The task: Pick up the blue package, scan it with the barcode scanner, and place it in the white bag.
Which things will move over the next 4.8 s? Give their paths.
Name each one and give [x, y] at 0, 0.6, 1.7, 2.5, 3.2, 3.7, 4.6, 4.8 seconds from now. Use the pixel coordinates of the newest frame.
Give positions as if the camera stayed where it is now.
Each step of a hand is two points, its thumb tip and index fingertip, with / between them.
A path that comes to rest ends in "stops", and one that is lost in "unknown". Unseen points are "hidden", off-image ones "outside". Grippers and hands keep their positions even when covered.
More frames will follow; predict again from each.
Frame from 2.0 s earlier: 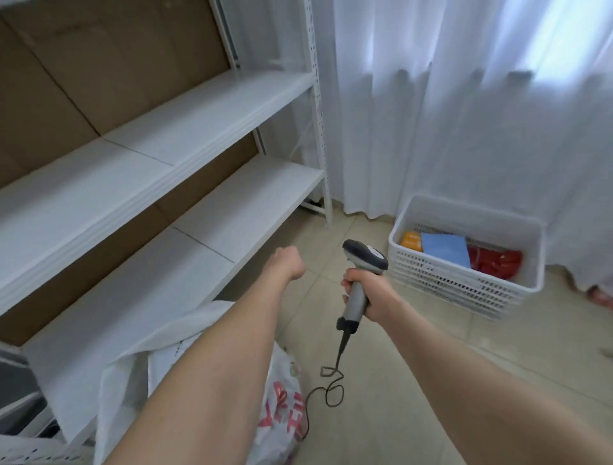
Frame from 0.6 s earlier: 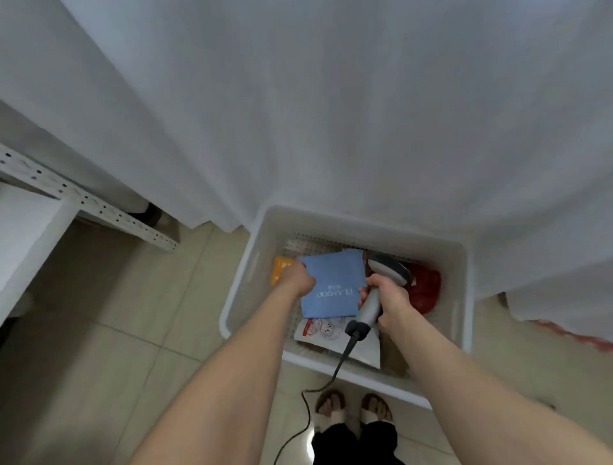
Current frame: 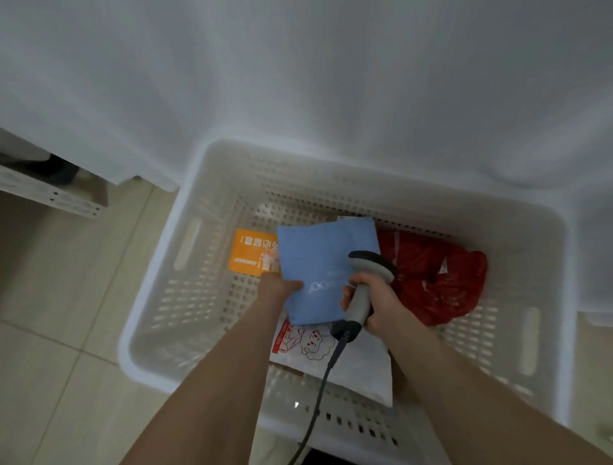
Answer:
gray and black barcode scanner: [365, 286] [545, 244] hidden hidden hidden hidden hidden hidden
blue mailer package: [326, 269] [228, 155] hidden hidden hidden hidden hidden hidden
left hand: [304, 285]/[287, 280] [61, 129]/[113, 103] unknown
right hand: [345, 283]/[345, 283] [467, 179]/[466, 211] unknown

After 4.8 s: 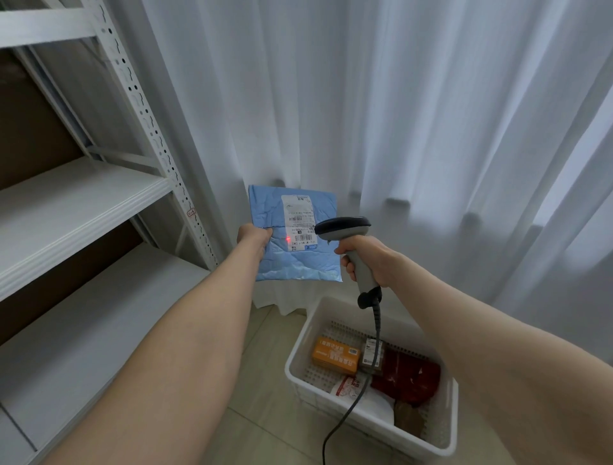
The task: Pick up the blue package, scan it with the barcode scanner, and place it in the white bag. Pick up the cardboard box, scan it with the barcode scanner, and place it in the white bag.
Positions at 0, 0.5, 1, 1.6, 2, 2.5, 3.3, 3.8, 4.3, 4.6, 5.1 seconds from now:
gray and black barcode scanner: [354, 249] [338, 238] [328, 253] [205, 393] outside outside outside outside outside [314, 448] [384, 350]
blue mailer package: [296, 234] [291, 233] [286, 242] [159, 376] outside outside outside outside outside hidden hidden
left hand: [273, 230]/[269, 229] [264, 230]/[262, 228] [257, 242]/[253, 239] [78, 428]/[86, 406] outside outside outside outside outside/[140, 461] [247, 413]/[255, 399] [330, 334]/[331, 330]
right hand: [338, 255]/[339, 252] [321, 241]/[320, 241] [309, 252]/[308, 252] [168, 408]/[183, 390] outside outside outside outside outside [290, 429]/[293, 435] [368, 337]/[368, 343]

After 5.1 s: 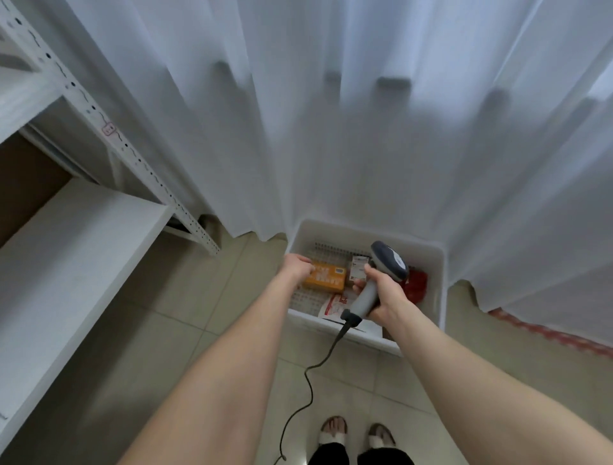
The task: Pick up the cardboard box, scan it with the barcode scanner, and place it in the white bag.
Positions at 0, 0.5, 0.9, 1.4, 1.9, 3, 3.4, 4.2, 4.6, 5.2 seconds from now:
gray and black barcode scanner: [377, 280] [389, 256] [378, 273] [372, 273] [380, 268] [371, 141] [327, 126] [286, 118] [277, 121] [236, 210]
small brown cardboard box: [359, 270] [359, 270] [359, 270] [361, 269] [363, 262] [310, 152] [273, 153] [231, 162] [227, 167] [156, 222]
left hand: [311, 268]/[312, 263] [354, 255]/[349, 253] [354, 269]/[350, 265] [357, 262]/[357, 259] [356, 259]/[353, 258] [311, 163]/[281, 156] [274, 170]/[256, 154] [231, 178]/[214, 166] [227, 182]/[212, 172] [132, 222]/[159, 239]
right hand: [358, 268]/[358, 274] [376, 251]/[376, 256] [368, 265]/[370, 272] [364, 267]/[362, 272] [370, 265]/[368, 268] [352, 148]/[353, 140] [306, 134]/[302, 138] [262, 126]/[262, 128] [251, 126]/[253, 131] [201, 206]/[220, 210]

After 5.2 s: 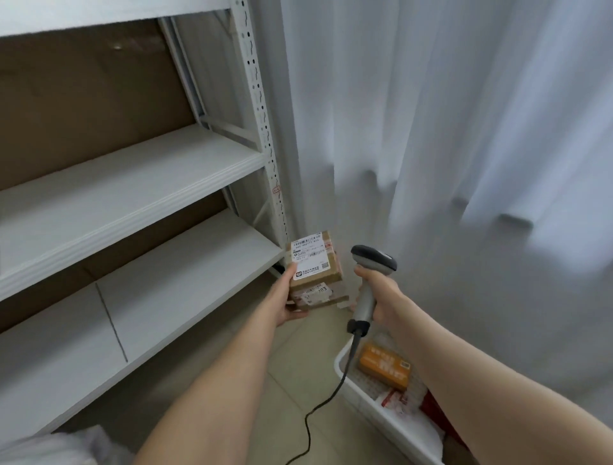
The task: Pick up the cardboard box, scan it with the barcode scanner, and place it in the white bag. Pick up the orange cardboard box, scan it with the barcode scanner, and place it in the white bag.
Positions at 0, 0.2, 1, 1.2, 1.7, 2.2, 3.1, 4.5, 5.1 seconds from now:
gray and black barcode scanner: [369, 280] [333, 305] outside outside outside outside outside outside [450, 357]
small brown cardboard box: [315, 269] [285, 296] outside outside outside outside outside hidden hidden
white woven bag with red print: [62, 451] [62, 451] [62, 451] [62, 451] [62, 451] outside outside outside hidden
left hand: [300, 264]/[308, 280] [263, 295]/[275, 307] outside outside outside outside outside [274, 401]/[285, 389] [406, 326]/[406, 323]
right hand: [349, 269]/[355, 275] [307, 297]/[317, 302] outside outside outside outside outside [298, 451]/[301, 459] [434, 343]/[433, 347]

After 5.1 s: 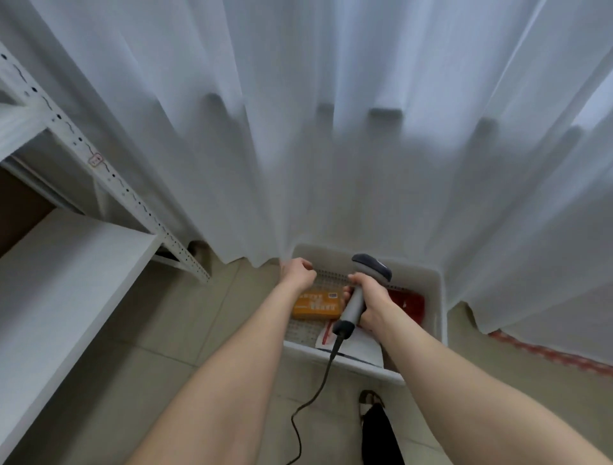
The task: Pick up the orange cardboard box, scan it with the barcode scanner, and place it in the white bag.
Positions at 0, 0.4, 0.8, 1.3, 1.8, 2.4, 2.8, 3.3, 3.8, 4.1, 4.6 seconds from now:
gray and black barcode scanner: [362, 288] [357, 279] [346, 301] [356, 287] [383, 243] [428, 195] [411, 177] [372, 177] [337, 170] [293, 179] [237, 207]
orange cardboard box: [317, 305] [317, 305] [317, 304] [326, 292] [331, 246] [342, 196] [314, 188] [299, 170] [258, 202] [236, 217] [204, 234]
left hand: [311, 274]/[311, 269] [316, 280]/[311, 277] [310, 301]/[297, 303] [307, 284]/[299, 289] [296, 207]/[296, 234] [304, 196]/[301, 196] [250, 157]/[263, 191] [270, 178]/[254, 200] [246, 217]/[226, 215] [223, 230]/[196, 230] [182, 253]/[164, 253]
right hand: [343, 280]/[344, 285] [346, 278]/[348, 280] [336, 298]/[340, 303] [345, 285]/[348, 287] [368, 246]/[370, 243] [403, 166]/[396, 181] [390, 146]/[386, 161] [334, 160]/[337, 163] [309, 166]/[310, 173] [261, 184]/[264, 190] [204, 215]/[209, 219]

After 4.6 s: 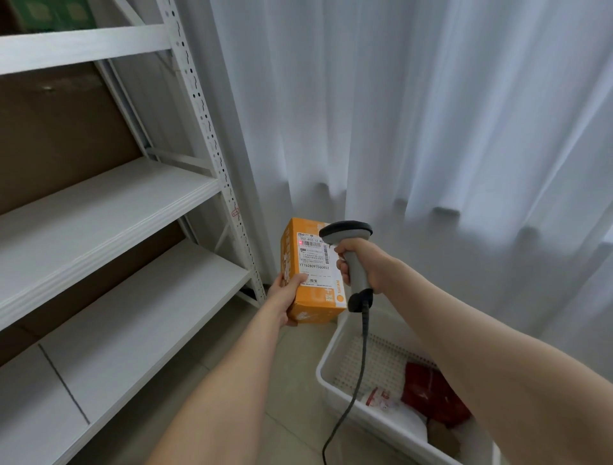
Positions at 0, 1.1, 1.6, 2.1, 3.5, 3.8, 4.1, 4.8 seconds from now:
gray and black barcode scanner: [352, 254] [352, 372] [313, 407] outside outside outside outside outside
orange cardboard box: [312, 270] [286, 393] [257, 427] outside outside outside outside outside
left hand: [308, 276]/[290, 276] [282, 378]/[261, 361] [254, 407]/[237, 389] outside outside outside outside outside
right hand: [335, 255]/[336, 258] [321, 370]/[322, 373] [281, 403]/[283, 411] outside outside outside outside outside

